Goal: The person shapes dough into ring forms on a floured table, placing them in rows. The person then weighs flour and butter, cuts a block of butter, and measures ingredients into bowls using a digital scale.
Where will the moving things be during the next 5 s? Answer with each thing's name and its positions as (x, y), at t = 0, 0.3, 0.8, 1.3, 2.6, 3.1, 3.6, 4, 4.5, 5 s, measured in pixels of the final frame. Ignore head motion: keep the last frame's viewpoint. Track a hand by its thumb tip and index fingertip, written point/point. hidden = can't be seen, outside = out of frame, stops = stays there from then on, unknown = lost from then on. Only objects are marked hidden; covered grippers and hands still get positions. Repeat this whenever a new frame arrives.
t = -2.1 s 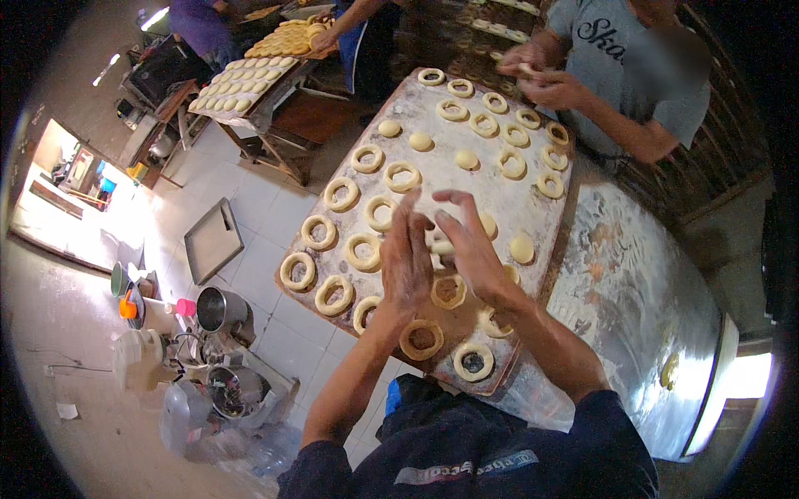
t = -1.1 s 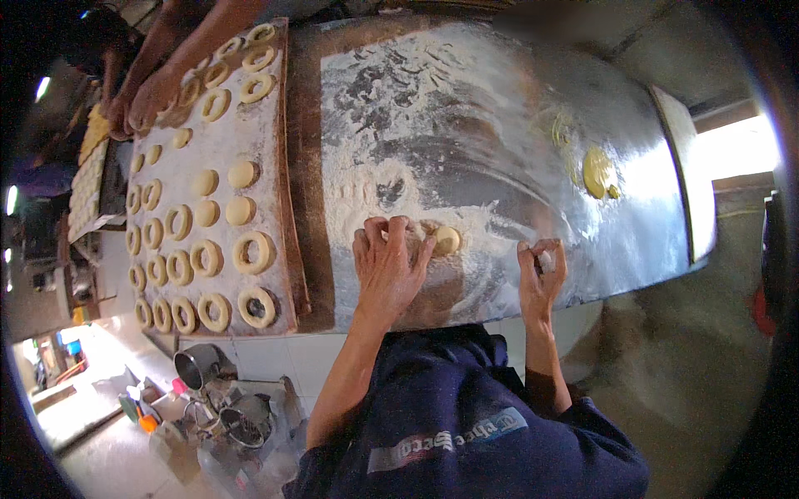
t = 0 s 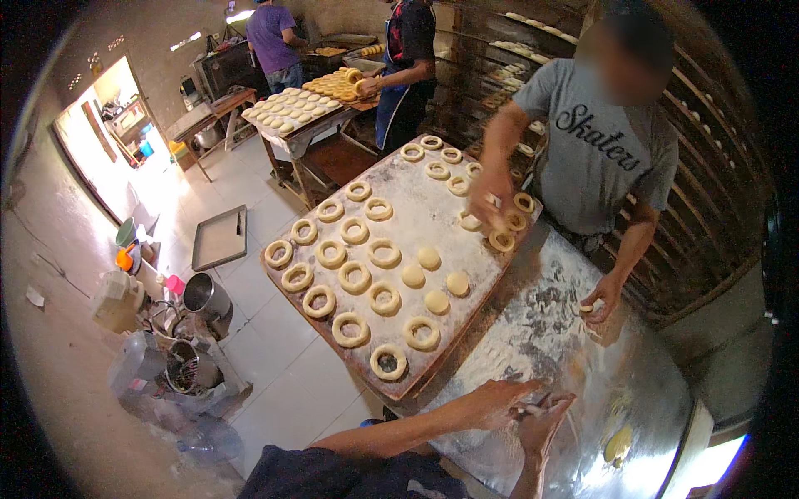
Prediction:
dough piece: (529, 407) (510, 405) (507, 448) (502, 437) (406, 227) stops
dough piece: (428, 257) (428, 257) (428, 257) (428, 257) (428, 257) (430, 257) (518, 353) (539, 401) (545, 388) (503, 385)
dough piece: (457, 283) (457, 283) (457, 283) (457, 283) hidden (457, 284) (474, 402) stops
left hand: (517, 416)/(545, 375) (511, 397)/(517, 358) (490, 415)/(482, 384) (495, 413)/(496, 381) (397, 183)/(398, 164) (425, 267)/(427, 250) (511, 358)/(510, 344) (546, 408)/(546, 386) (525, 395)/(552, 354) (500, 360)/(504, 337)
right hand: (528, 405)/(548, 398) (497, 419)/(527, 399) (538, 454)/(532, 431) (554, 428)/(523, 405) (446, 193)/(464, 179) (452, 286)/(467, 284) (490, 403)/(505, 393) (533, 403)/(533, 398) (538, 387)/(556, 376) (511, 399)/(521, 371)

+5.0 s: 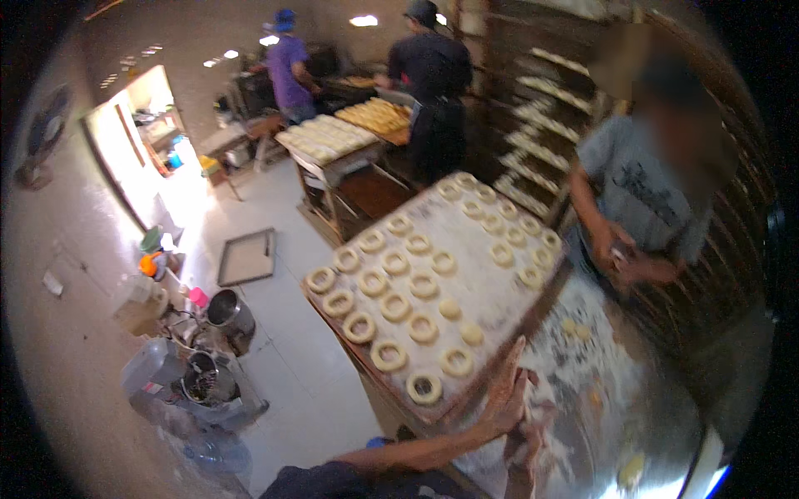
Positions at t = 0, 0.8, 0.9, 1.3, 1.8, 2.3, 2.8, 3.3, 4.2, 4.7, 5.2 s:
dough piece: (529, 409) (526, 449) (520, 429) (518, 345) (505, 313) stops
dough piece: (496, 426) (496, 426) (496, 426) (496, 426) (496, 426) (485, 433) (527, 452) stops
dough piece: (472, 333) (472, 333) (472, 333) (472, 333) (472, 333) (475, 335) (552, 427) (561, 448) (549, 451) (556, 478) (557, 468)
left hand: (527, 387)/(531, 367) (524, 417)/(532, 396) (514, 395)/(517, 378) (516, 330)/(525, 302) (507, 294)/(507, 283) (472, 342)/(465, 325) (541, 430)/(548, 414) (551, 447)/(568, 411) (538, 414)/(531, 383) (553, 449)/(554, 417) (560, 439)/(563, 417)
right hand: (537, 422)/(545, 397) (565, 437)/(541, 415) (559, 418)/(533, 399) (534, 331)/(525, 318) (566, 332)/(578, 322) (472, 431)/(491, 416) (566, 444)/(572, 435) (564, 451)/(571, 439) (553, 453)/(567, 430) (564, 476)/(556, 457) (570, 466)/(570, 448)

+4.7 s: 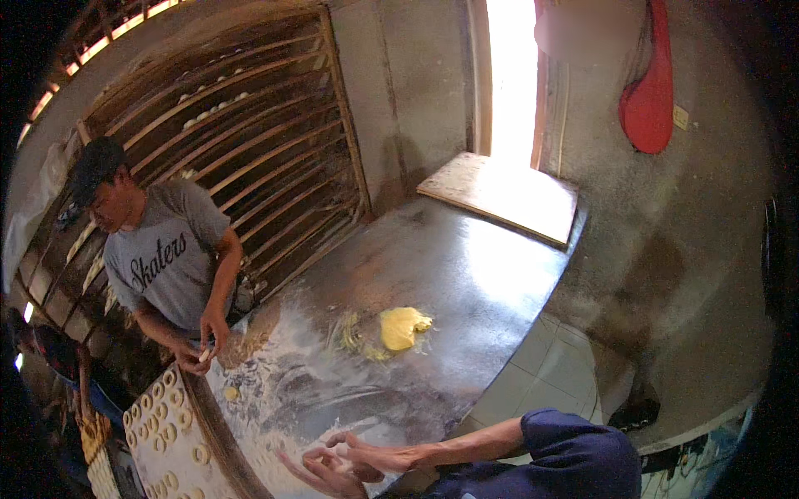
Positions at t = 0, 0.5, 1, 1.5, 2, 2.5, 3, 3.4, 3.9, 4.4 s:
dough piece: (342, 457) (324, 459) (218, 498) (210, 482) (214, 482) stops
dough piece: (171, 479) (171, 479) (171, 479) (188, 486) (204, 491) (260, 454) (288, 445) (287, 447) (265, 458) (277, 487)
left hand: (308, 458)/(284, 446) (298, 450)/(286, 438) (218, 490)/(196, 479) (206, 479)/(192, 468) outside (270, 478)/(260, 472) (288, 444)/(278, 448) (301, 445)/(283, 441) (296, 466)/(264, 435) (269, 470)/(243, 465)
right hand: (335, 454)/(327, 447) (324, 447)/(318, 435) (211, 482)/(209, 473) (229, 432)/(225, 419) (218, 482)/(213, 473) (278, 450)/(265, 430) (338, 435)/(336, 427) (305, 445)/(305, 437) (297, 441)/(279, 420) (300, 478)/(301, 450)

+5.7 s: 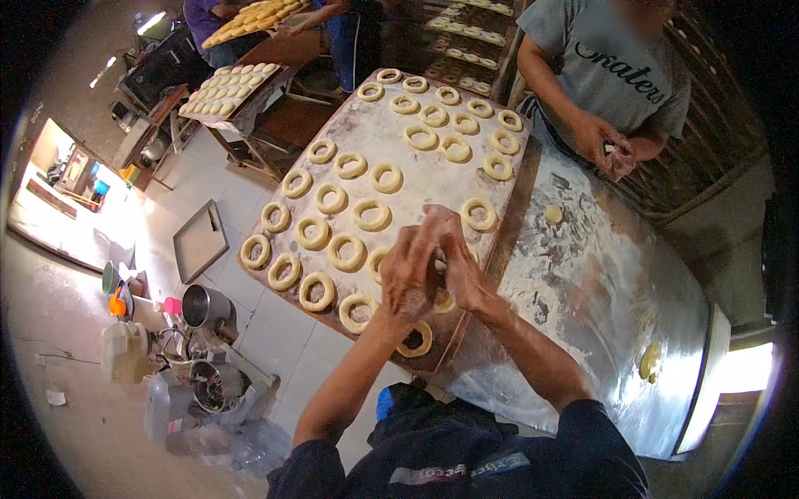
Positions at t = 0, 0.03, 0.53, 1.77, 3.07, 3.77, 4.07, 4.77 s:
dough piece: hidden hidden hidden (575, 384) (575, 397) (512, 331) (457, 252) (432, 190)
dough piece: (438, 259) (430, 243) (419, 230) (413, 227) stops
left hand: (426, 238)/(423, 206) (419, 232)/(416, 199) (404, 222)/(403, 202) (587, 387)/(586, 361) (577, 401)/(600, 406) (513, 317)/(513, 276) (463, 231)/(471, 200) (425, 190)/(426, 163)
right hand: (439, 229)/(433, 212) (434, 223)/(430, 207) (553, 257)/(546, 249) (587, 391)/(588, 368) (608, 366)/(579, 352) (536, 321)/(517, 292) (465, 219)/(463, 191) (575, 360)/(575, 362)

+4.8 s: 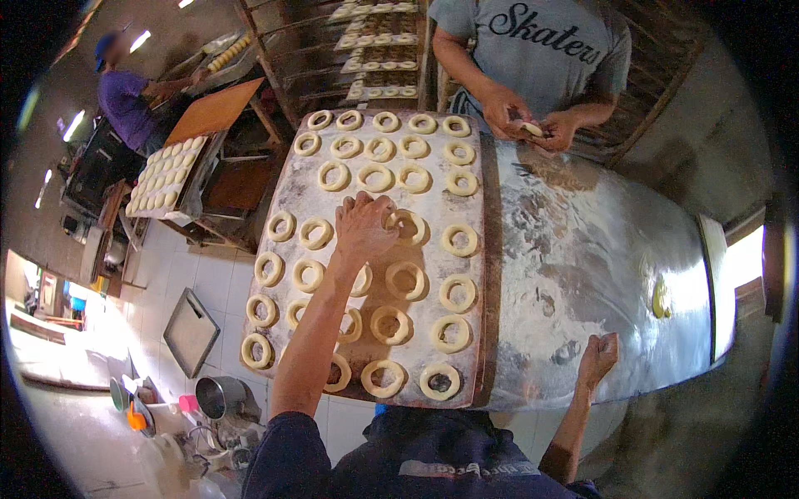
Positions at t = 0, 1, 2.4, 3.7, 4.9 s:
left hand: (398, 234)/(389, 206) (225, 432)/(219, 433) (178, 407)/(184, 404) (141, 376)/(147, 380) (138, 382)/(137, 387)
right hand: (592, 333)/(593, 334) (441, 409)/(450, 408) (170, 294)/(174, 293) (121, 373)/(122, 373) (121, 376)/(120, 378)

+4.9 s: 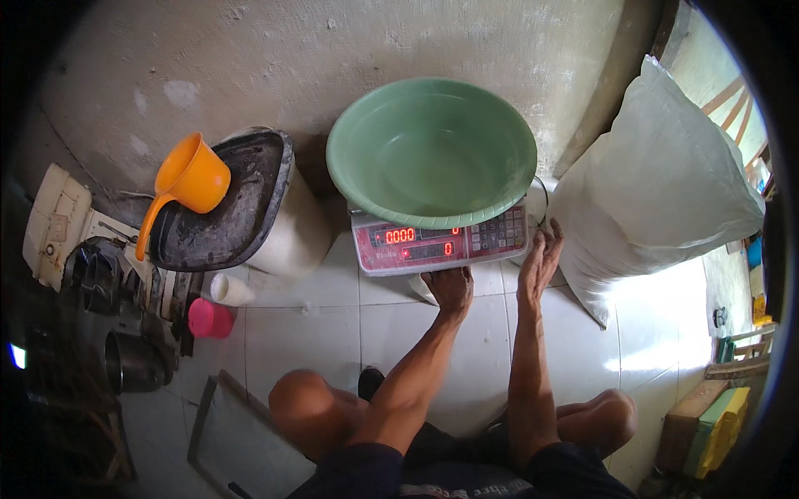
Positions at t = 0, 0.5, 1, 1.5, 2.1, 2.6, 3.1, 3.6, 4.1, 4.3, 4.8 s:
clear plastic bag of sugar: (424, 288) (499, 337) (624, 170) (556, 114) (528, 110) (527, 113) (529, 114) (522, 116) (520, 117) (517, 118) (530, 130)
left hand: (465, 264)/(452, 243) (512, 312)/(512, 303) (568, 34)/(527, 48) (465, 65)/(447, 83) (445, 77)/(431, 93) (436, 80)/(421, 98) (444, 68)/(426, 85) (428, 81)/(420, 93) (432, 81)/(418, 96) (429, 83)/(415, 99) (467, 42)/(441, 31)
right hand: (540, 239)/(553, 223) (469, 358)/(481, 314) (610, 221)/(623, 169) (570, 124)/(612, 101) (545, 107)/(583, 86) (542, 111)/(578, 87) (548, 114)/(587, 95) (533, 112)/(575, 91) (529, 115)/(569, 93) (527, 116)/(568, 94) (564, 157)/(568, 147)

